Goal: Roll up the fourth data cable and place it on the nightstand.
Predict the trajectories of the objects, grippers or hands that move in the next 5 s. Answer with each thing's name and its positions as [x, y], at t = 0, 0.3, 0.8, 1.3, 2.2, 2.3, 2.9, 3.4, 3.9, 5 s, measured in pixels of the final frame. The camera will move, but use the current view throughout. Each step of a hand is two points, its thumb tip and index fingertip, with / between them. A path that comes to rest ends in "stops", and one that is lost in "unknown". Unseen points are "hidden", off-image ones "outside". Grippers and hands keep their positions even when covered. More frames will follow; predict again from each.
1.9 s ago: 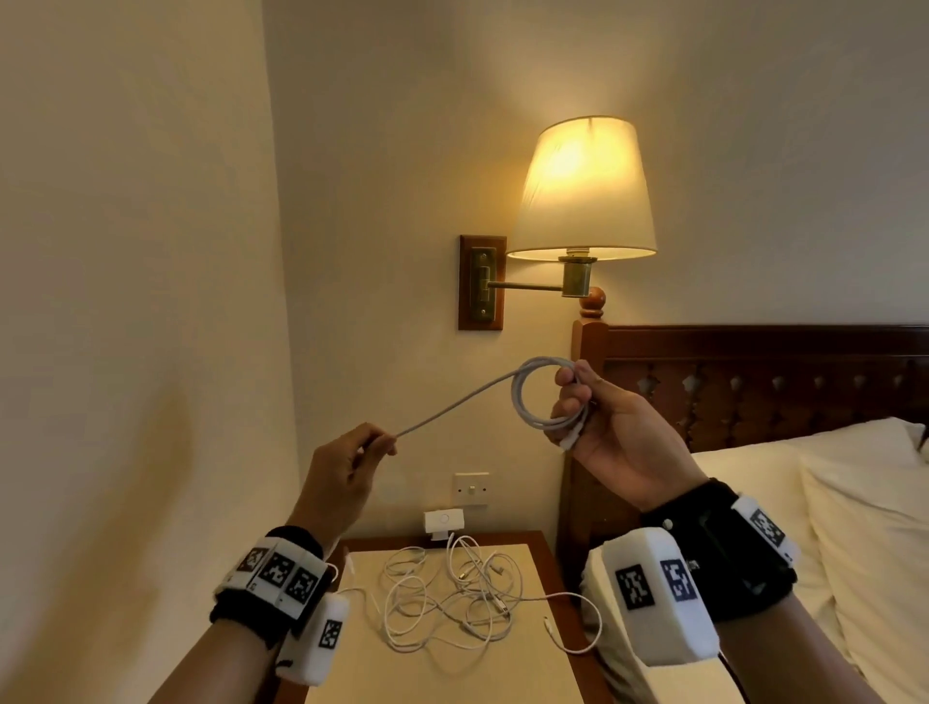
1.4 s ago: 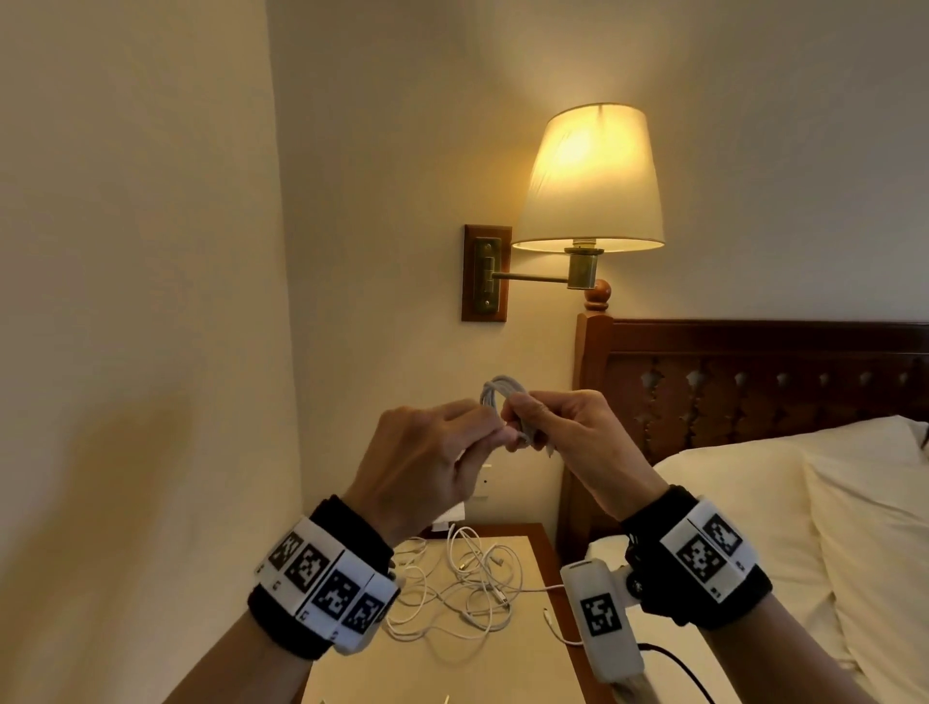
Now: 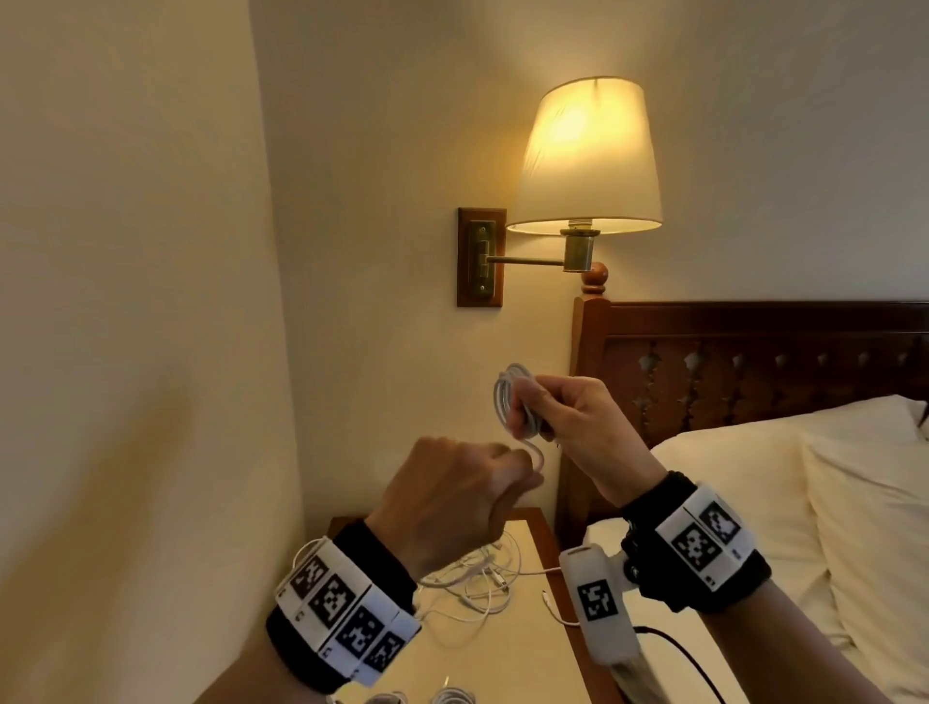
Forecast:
white data cable: [515, 402] [503, 435] [519, 390] [488, 391] [480, 375] [481, 367] [494, 338] [469, 388] [479, 407] [485, 377]
left hand: [535, 471]/[510, 482] [510, 429]/[468, 420] [423, 427]/[428, 452] [439, 366]/[452, 383] [468, 423]/[473, 446] [466, 440]/[466, 469] [465, 480]/[453, 532] [447, 343]/[466, 374] [472, 357]/[466, 398] [453, 333]/[451, 377]
right hand: [525, 378]/[509, 417] [506, 409]/[489, 439] [559, 354]/[553, 377] [523, 364]/[521, 382] [514, 345]/[502, 366] [514, 334]/[502, 354] [534, 303]/[519, 322] [499, 345]/[491, 373] [493, 362]/[469, 391] [520, 365]/[507, 365]

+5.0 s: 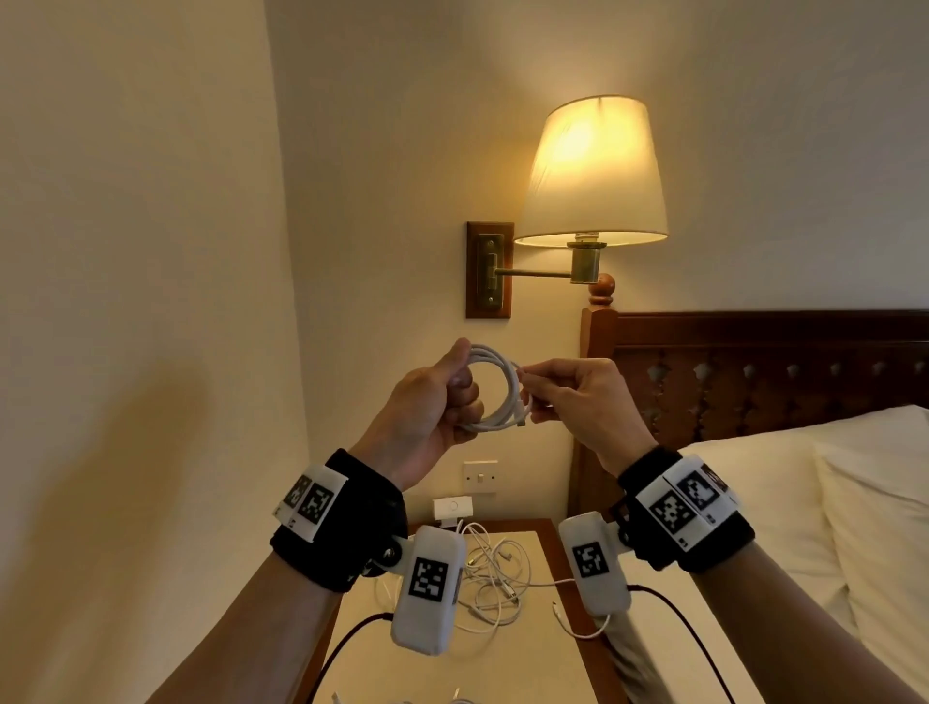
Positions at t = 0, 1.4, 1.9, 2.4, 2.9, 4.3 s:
white data cable: [493, 388] [500, 393] [509, 402] [500, 415] [501, 431] [516, 585]
left hand: [462, 345]/[460, 387] [521, 412]/[488, 350] [494, 389]/[485, 376] [462, 374]/[440, 375] [466, 404]/[465, 410] [509, 559]/[510, 560]
right hand: [528, 375]/[514, 376] [527, 363]/[497, 369] [526, 369]/[498, 373] [521, 378]/[490, 383] [520, 393]/[487, 398] [529, 536]/[500, 547]

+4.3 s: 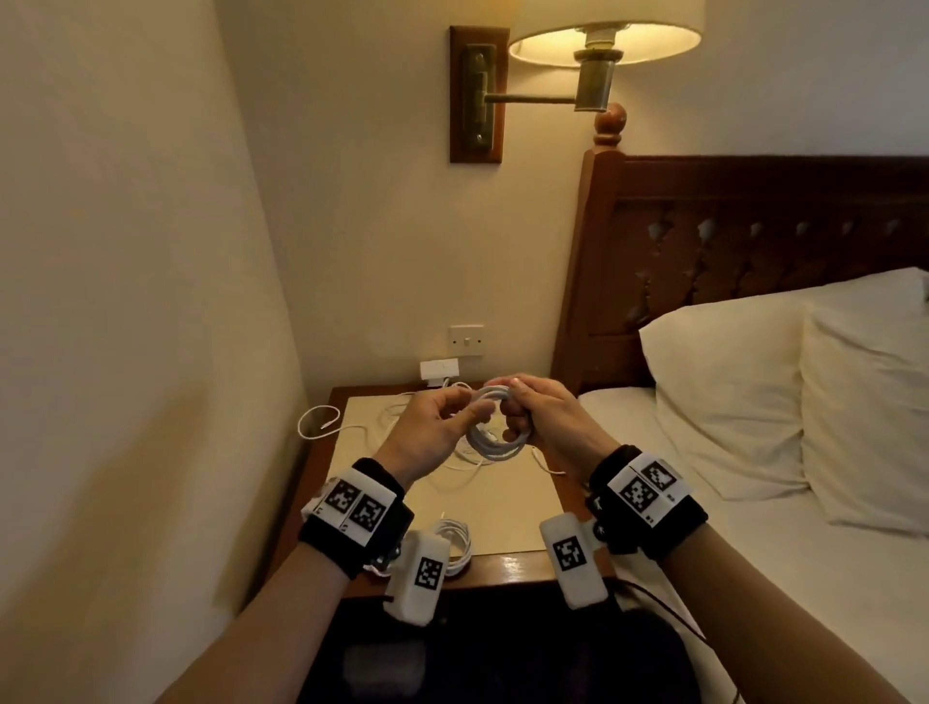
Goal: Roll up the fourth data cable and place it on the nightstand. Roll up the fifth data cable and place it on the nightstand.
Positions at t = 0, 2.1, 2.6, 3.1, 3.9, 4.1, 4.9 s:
white data cable: [496, 422] [511, 521] stops
white data cable: hidden hidden hidden hidden [453, 204] [468, 214] [495, 248]

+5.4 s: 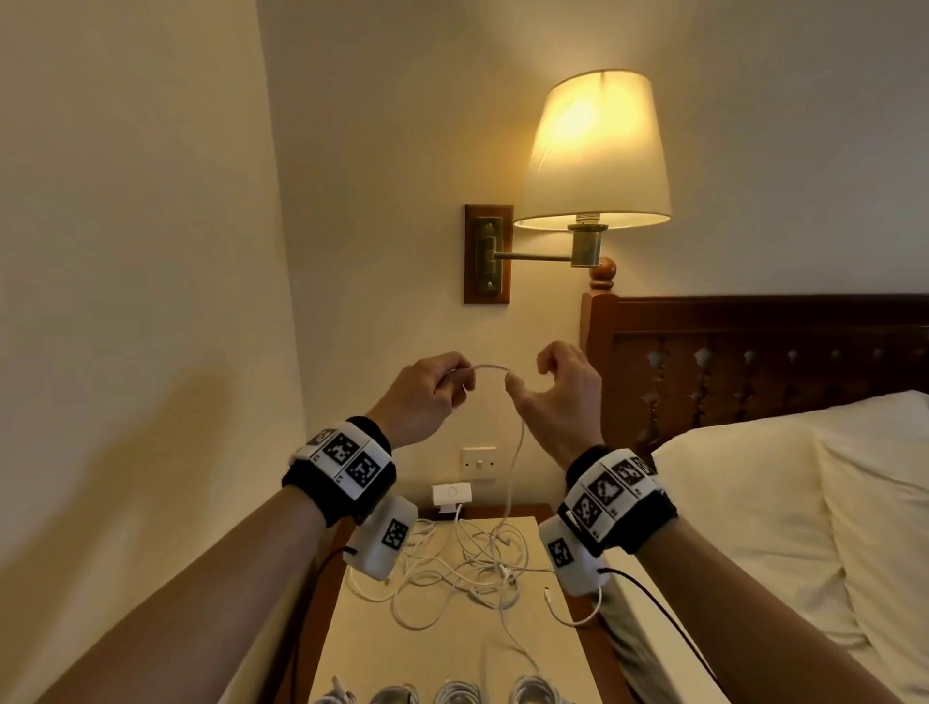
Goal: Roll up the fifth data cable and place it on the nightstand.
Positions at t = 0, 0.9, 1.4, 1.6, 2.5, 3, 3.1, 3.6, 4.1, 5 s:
white data cable: [511, 392] [460, 424] [465, 377] [473, 384] [459, 363] [445, 371] [444, 364] [439, 383] [438, 371] [443, 362]
left hand: [464, 369]/[471, 389] [458, 363]/[467, 346] [366, 354]/[372, 354] [421, 371]/[426, 351] [389, 382]/[386, 364] [437, 363]/[442, 374] [423, 350]/[428, 359] [373, 377]/[379, 345] [405, 312]/[408, 314] [424, 373]/[436, 324]
right hand: [507, 369]/[525, 373] [470, 348]/[472, 372] [535, 380]/[535, 401] [495, 365]/[499, 385] [498, 352]/[500, 372] [460, 377]/[463, 397] [461, 387]/[462, 409] [481, 382]/[480, 401] [456, 416]/[445, 431] [464, 371]/[459, 388]

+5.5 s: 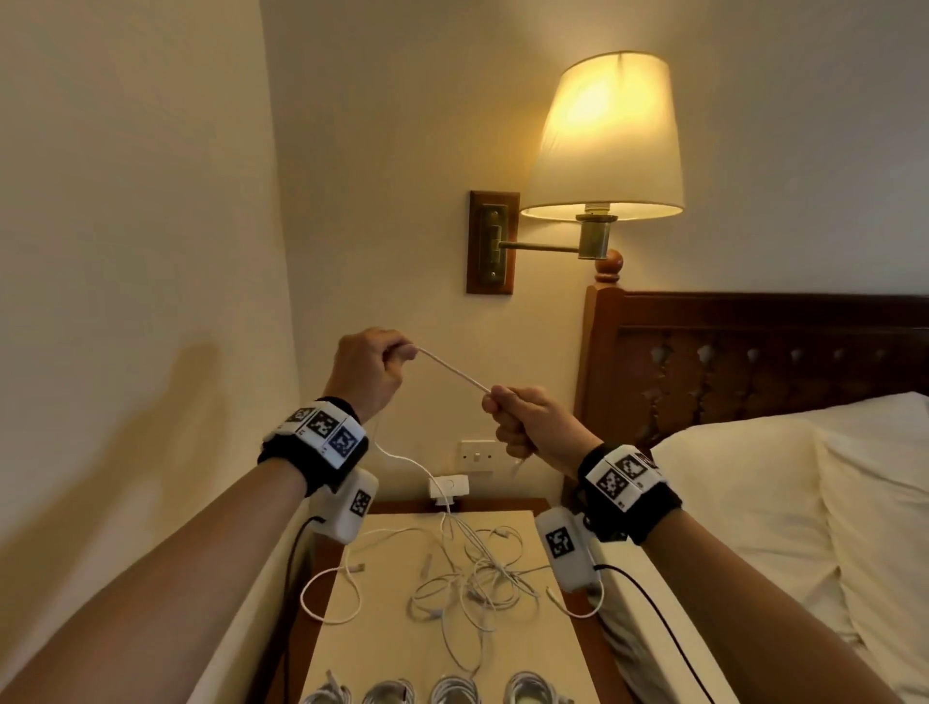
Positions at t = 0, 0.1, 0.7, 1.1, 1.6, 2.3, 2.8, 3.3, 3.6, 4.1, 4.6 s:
white data cable: [450, 370] [454, 372] [524, 347] [546, 396] [517, 407] [537, 371] [530, 415] [499, 427] [530, 372] [560, 360] [527, 371]
left hand: [412, 348]/[415, 355] [413, 350]/[415, 357] [463, 424]/[455, 459] [544, 370]/[520, 372] [524, 342]/[520, 371] [505, 429]/[476, 461] [532, 386]/[505, 378] [509, 361]/[522, 387] [478, 367]/[486, 395] [541, 414]/[517, 431] [539, 324]/[506, 334]
right hand: [494, 384]/[490, 409] [500, 387]/[495, 410] [561, 326]/[535, 336] [525, 345]/[506, 377] [541, 346]/[533, 366] [563, 331]/[545, 350] [518, 360]/[499, 396] [524, 363]/[522, 387] [569, 332]/[561, 345] [555, 313]/[534, 338] [552, 321]/[535, 351]

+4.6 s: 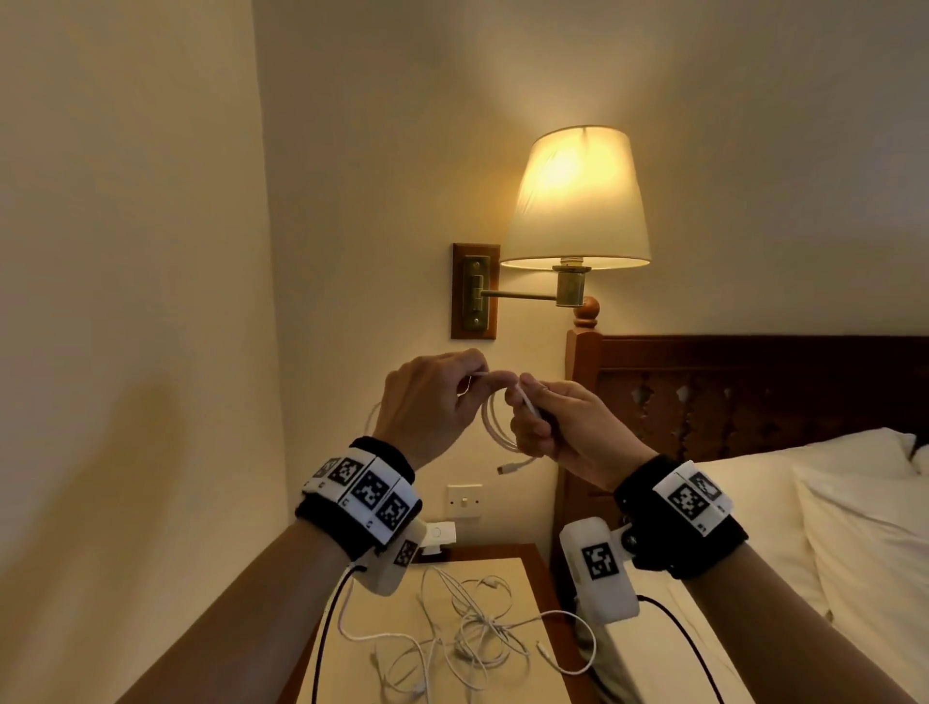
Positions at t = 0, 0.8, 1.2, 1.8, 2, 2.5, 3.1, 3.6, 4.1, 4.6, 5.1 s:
white data cable: [502, 421] [550, 298] [524, 345] [483, 482] [491, 506] [502, 541] [475, 554] [520, 476] [503, 534] [497, 538] [481, 508]
left hand: [512, 377]/[483, 385] [514, 377]/[494, 404] [520, 297]/[506, 308] [472, 427]/[453, 468] [436, 513]/[441, 553] [535, 611]/[502, 651] [476, 494]/[454, 528] [410, 551]/[408, 589] [484, 524]/[470, 532] [484, 492]/[499, 524] [459, 455]/[461, 516]
right hand: [525, 373]/[509, 401] [566, 258]/[543, 279] [533, 297]/[503, 327] [514, 428]/[500, 442] [526, 459]/[518, 475] [495, 495]/[477, 529] [504, 496]/[485, 522] [548, 434]/[529, 448] [490, 506]/[483, 539] [500, 471]/[494, 510] [493, 470]/[482, 488]

